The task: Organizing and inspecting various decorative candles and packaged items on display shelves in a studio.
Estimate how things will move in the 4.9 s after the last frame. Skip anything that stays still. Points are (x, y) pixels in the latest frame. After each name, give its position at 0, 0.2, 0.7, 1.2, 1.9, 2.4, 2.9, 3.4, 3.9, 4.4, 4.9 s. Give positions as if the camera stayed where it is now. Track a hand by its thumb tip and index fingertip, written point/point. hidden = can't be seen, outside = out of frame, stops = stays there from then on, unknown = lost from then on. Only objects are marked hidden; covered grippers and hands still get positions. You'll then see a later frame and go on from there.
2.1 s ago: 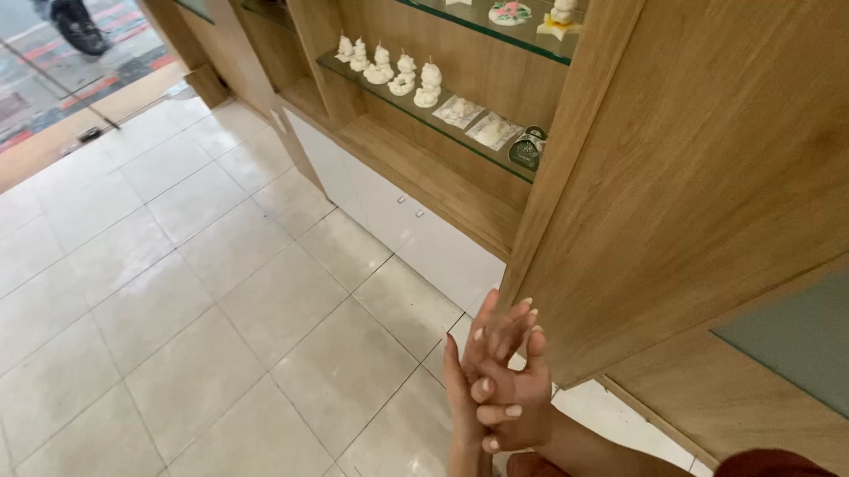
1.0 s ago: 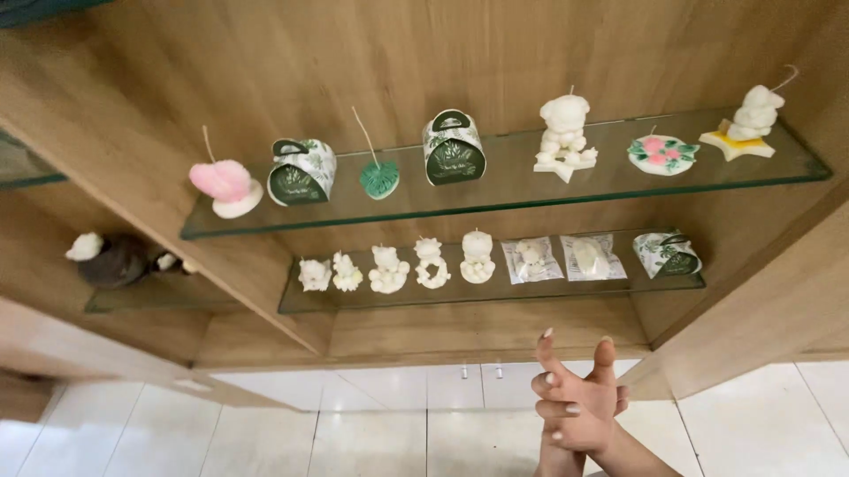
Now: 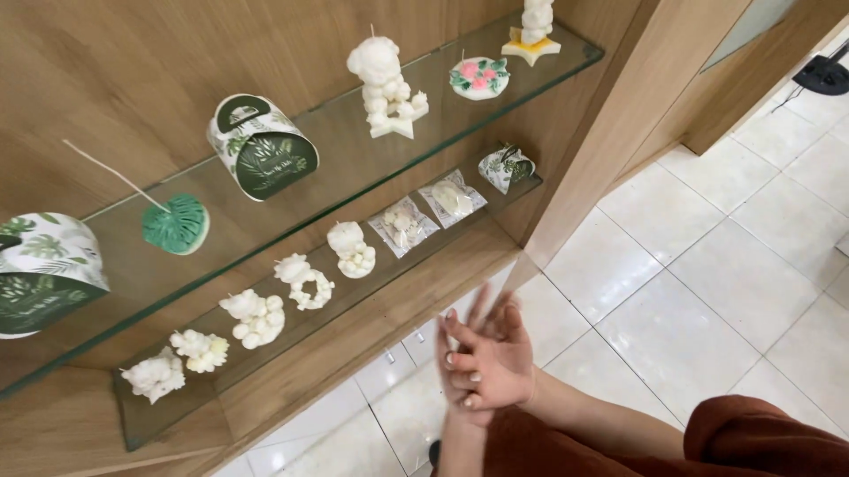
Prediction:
white bear candle on white star base: (385, 87) (385, 87) (385, 87) (385, 87) (385, 87) (385, 87) (370, 82) (413, 135) (446, 336) (446, 355) (452, 360)
round candle with pink flowers: (479, 77) (479, 77) (479, 77) (479, 77) (479, 77) (479, 77) (479, 77) (479, 77) (479, 77) (479, 77) (453, 98)
left hand: (451, 361)/(468, 312) (426, 344)/(460, 299) (484, 416)/(487, 393) (481, 429)/(452, 383) (503, 391)/(514, 361) (466, 357)/(479, 344) (463, 371)/(472, 354) (451, 356)/(469, 328) (414, 342)/(444, 317) (402, 344)/(426, 303) (404, 352)/(433, 311)
right hand: (515, 306)/(454, 314) (503, 305)/(444, 318) (522, 306)/(462, 311) (514, 300)/(450, 311) (535, 281)/(478, 291) (453, 158)/(459, 111) (350, 95)/(360, 48) (400, 157)/(411, 82) (436, 360)/(428, 284) (481, 128)/(489, 76) (452, 115)/(468, 57)

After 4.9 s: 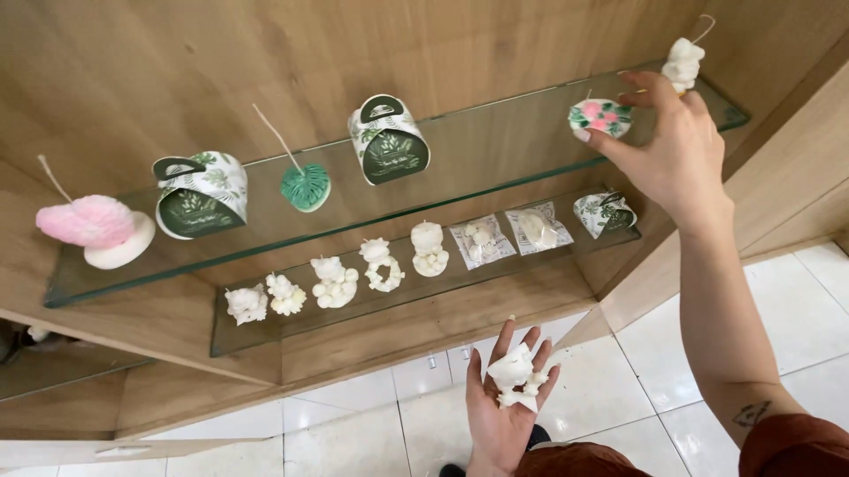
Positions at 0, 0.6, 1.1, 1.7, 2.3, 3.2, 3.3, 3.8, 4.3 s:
white bear candle on white star base: (516, 376) (511, 379) (509, 383) (508, 381) (531, 391) (525, 408) (521, 409) (524, 410) (535, 404)
round candle with pink flowers: (600, 119) (565, 126) (503, 134) (499, 152) stops
small green leaf-print gift box: (604, 213) (604, 213) (604, 213) (604, 213) (600, 214) (615, 98) (614, 100) (616, 92) (616, 92)
left hand: (471, 353)/(510, 323) (469, 356)/(510, 325) (464, 358)/(504, 328) (470, 357)/(509, 328) (492, 362)/(534, 340) (486, 376)/(529, 355) (484, 377)/(525, 356) (487, 378)/(526, 358) (495, 373)/(535, 355)
right hand: (593, 136)/(630, 81) (552, 147)/(595, 70) (491, 154)/(522, 82) (691, 160)/(702, 153) (581, 232)/(631, 194) (573, 120)/(659, 80) (571, 120)/(660, 81) (680, 112)/(757, 82) (606, 133)/(727, 78)

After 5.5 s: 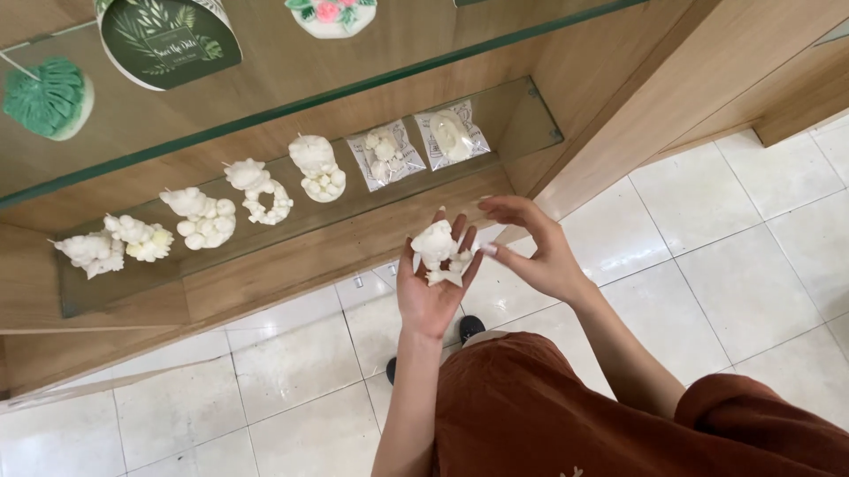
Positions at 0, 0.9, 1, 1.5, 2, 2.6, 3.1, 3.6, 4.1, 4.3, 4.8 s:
white bear candle on white star base: (440, 252) (474, 229) (483, 223) (534, 113) (503, 95) (467, 150) (402, 244) (404, 244) (399, 255) (399, 260) (387, 272)
clear packet with knobbly white candle: (385, 152) (385, 152) (385, 152) (385, 152) (385, 152) (385, 152) (385, 152) (385, 152) (385, 152) (385, 152) (443, 120)
clear packet with smooth oval white candle: (451, 134) (451, 134) (451, 134) (451, 134) (451, 134) (451, 134) (451, 134) (442, 116) (500, 96) (508, 106) (508, 106)
left hand: (408, 238)/(441, 212) (420, 229)/(455, 195) (430, 224)/(464, 191) (430, 249)/(454, 230) (398, 300)/(424, 278) (401, 281)/(427, 259) (390, 254)/(421, 234) (389, 251)/(419, 226) (381, 262)/(406, 234) (383, 267)/(403, 235) (377, 272)/(394, 240)
right hand: (485, 248)/(486, 205) (449, 238)/(476, 202) (462, 230)/(485, 197) (515, 103)/(544, 78) (490, 88)/(520, 65) (467, 148)/(500, 104) (419, 255)/(423, 200) (443, 126)/(461, 87) (497, 105)/(507, 79) (412, 155)/(400, 122) (449, 150)/(436, 126)

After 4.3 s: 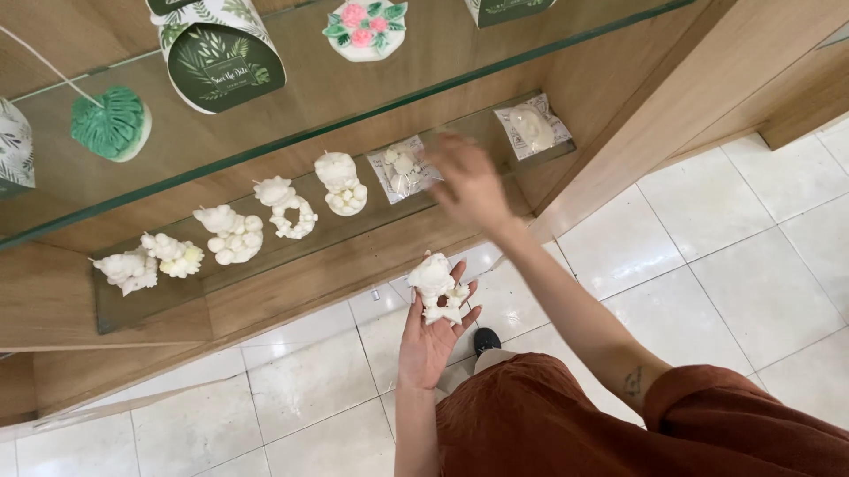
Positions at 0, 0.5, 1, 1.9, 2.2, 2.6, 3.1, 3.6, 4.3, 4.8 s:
white bear candle on white star base: (438, 288) (430, 294) (436, 259) (402, 168) (385, 159) stops
clear packet with knobbly white candle: (403, 168) (470, 146) (480, 149) (480, 149) (480, 149) (480, 149) (473, 130) (454, 126) (476, 162) (391, 296)
clear packet with smooth oval white candle: (532, 127) (532, 127) (532, 127) (532, 127) (532, 127) (545, 119) (517, 119) (491, 121) (517, 119) (450, 192)
left hand: (412, 292)/(430, 259) (406, 298)/(421, 265) (416, 252)/(447, 238) (386, 326)/(407, 306) (400, 327)/(421, 309) (470, 287)/(485, 281) (508, 156)/(480, 132) (464, 140)/(442, 118) (477, 174)/(469, 157) (401, 302)/(352, 274)
right hand: (438, 180)/(428, 149) (473, 175)/(461, 152) (435, 265)/(417, 230) (403, 175)/(388, 150) (443, 156)/(434, 125) (543, 131)/(560, 98) (511, 142)/(529, 103) (482, 144)/(501, 89) (508, 133)/(522, 101) (449, 205)/(473, 177)

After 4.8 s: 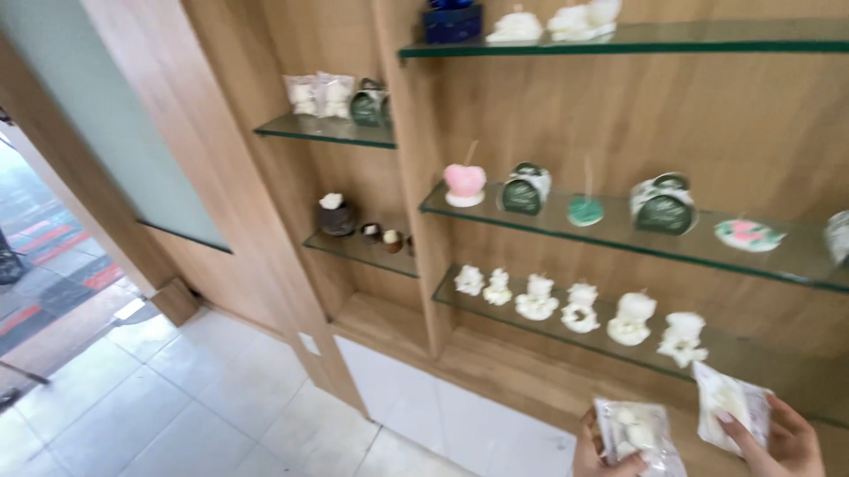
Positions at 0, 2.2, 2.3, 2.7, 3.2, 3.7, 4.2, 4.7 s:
clear packet with knobbly white candle: (637, 436) hidden (579, 312) (776, 27) (828, 12) outside stops
clear packet with smooth oval white candle: (731, 407) (673, 363) (705, 348) outside outside outside stops
white tulip cluster candle: (584, 20) (584, 20) (584, 20) (584, 20) (584, 20) (600, 8) outside outside
right hand: (724, 417)/(765, 411) (699, 406)/(707, 376) (735, 391)/(751, 357) outside outside outside outside outside

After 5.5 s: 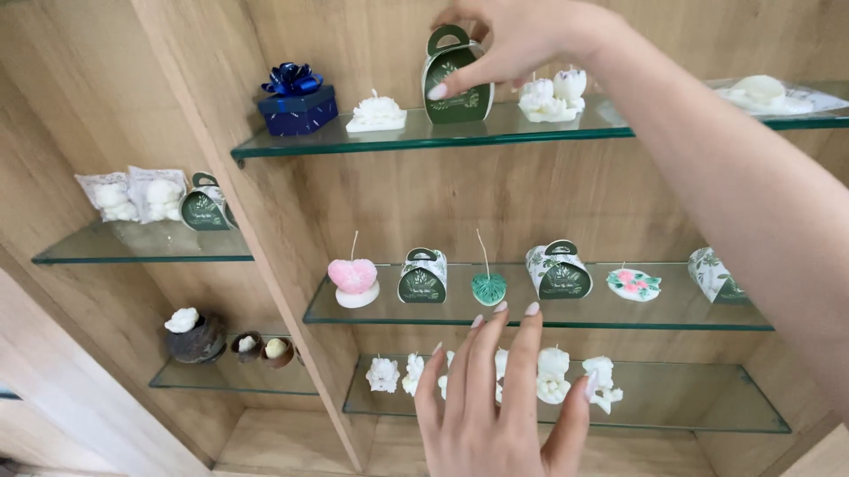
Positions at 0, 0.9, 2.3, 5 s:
white tulip cluster candle: (552, 95) (552, 95) (533, 98) hidden
left hand: (580, 381)/(527, 316) (562, 399)/(517, 338) (536, 428)/(497, 362) outside
right hand: (437, 93)/(439, 15) (483, 99)/(465, 12) (571, 112)/(546, 46) unknown

